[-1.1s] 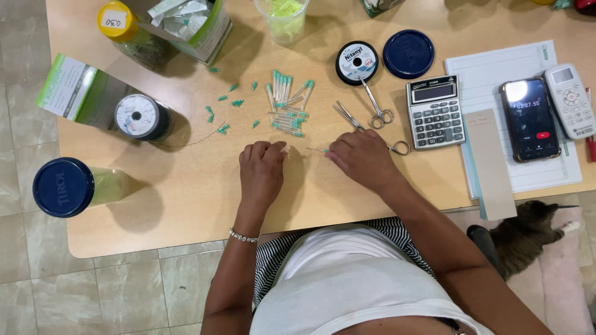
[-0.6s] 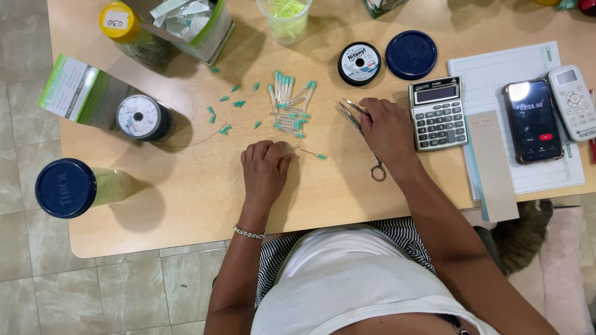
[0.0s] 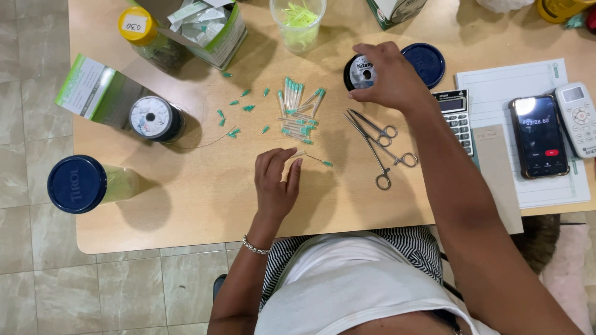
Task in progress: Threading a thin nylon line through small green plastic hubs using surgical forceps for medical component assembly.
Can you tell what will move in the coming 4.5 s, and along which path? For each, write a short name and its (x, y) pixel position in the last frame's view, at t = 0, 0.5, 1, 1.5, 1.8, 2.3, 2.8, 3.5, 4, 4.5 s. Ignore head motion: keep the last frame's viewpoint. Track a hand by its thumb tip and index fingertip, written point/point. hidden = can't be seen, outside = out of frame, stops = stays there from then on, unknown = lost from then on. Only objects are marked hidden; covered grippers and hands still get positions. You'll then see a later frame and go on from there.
black spool of green nylon line: (363, 73) (353, 125) (344, 139) (375, 137) (410, 128) (416, 133) (385, 176) (391, 192) (381, 205) (377, 186)
left hand: (297, 160)/(294, 150) (342, 153)/(338, 139) (302, 145)/(313, 143) (317, 186)/(321, 186) (282, 187)/(284, 189) (259, 173)/(263, 175) (203, 156)/(204, 159) (206, 162)/(199, 172) unknown
right hand: (352, 96)/(356, 48) (341, 144)/(361, 102) (357, 146)/(362, 129) (382, 136)/(384, 124) (415, 126)/(418, 113) (418, 133)/(421, 117) (376, 179)/(375, 166) (378, 191)/(368, 171) (359, 199)/(356, 200) (359, 172)/(355, 175)

